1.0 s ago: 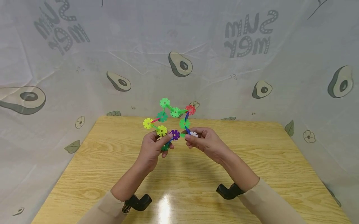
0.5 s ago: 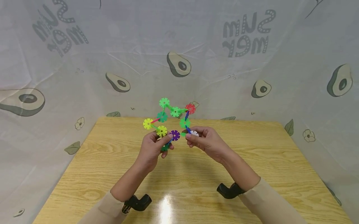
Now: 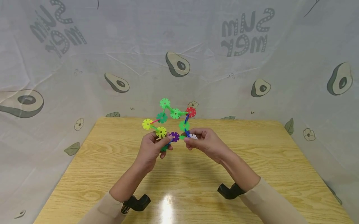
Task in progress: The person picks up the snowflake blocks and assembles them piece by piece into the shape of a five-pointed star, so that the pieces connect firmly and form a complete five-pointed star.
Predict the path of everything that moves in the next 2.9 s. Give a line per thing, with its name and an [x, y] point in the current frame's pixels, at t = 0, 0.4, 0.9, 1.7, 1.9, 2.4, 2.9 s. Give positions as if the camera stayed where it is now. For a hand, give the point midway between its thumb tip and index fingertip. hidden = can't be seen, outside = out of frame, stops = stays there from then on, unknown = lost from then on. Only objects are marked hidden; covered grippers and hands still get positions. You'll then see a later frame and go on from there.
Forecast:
colorful snowflake block star: [171, 125] [171, 124] [172, 125] [175, 131] [177, 132] [181, 136] [187, 137]
left hand: [174, 137] [174, 136] [176, 136] [179, 142] [180, 143] [184, 147] [174, 137]
right hand: [187, 139] [188, 138] [189, 137] [190, 145] [196, 137] [203, 129] [208, 130]

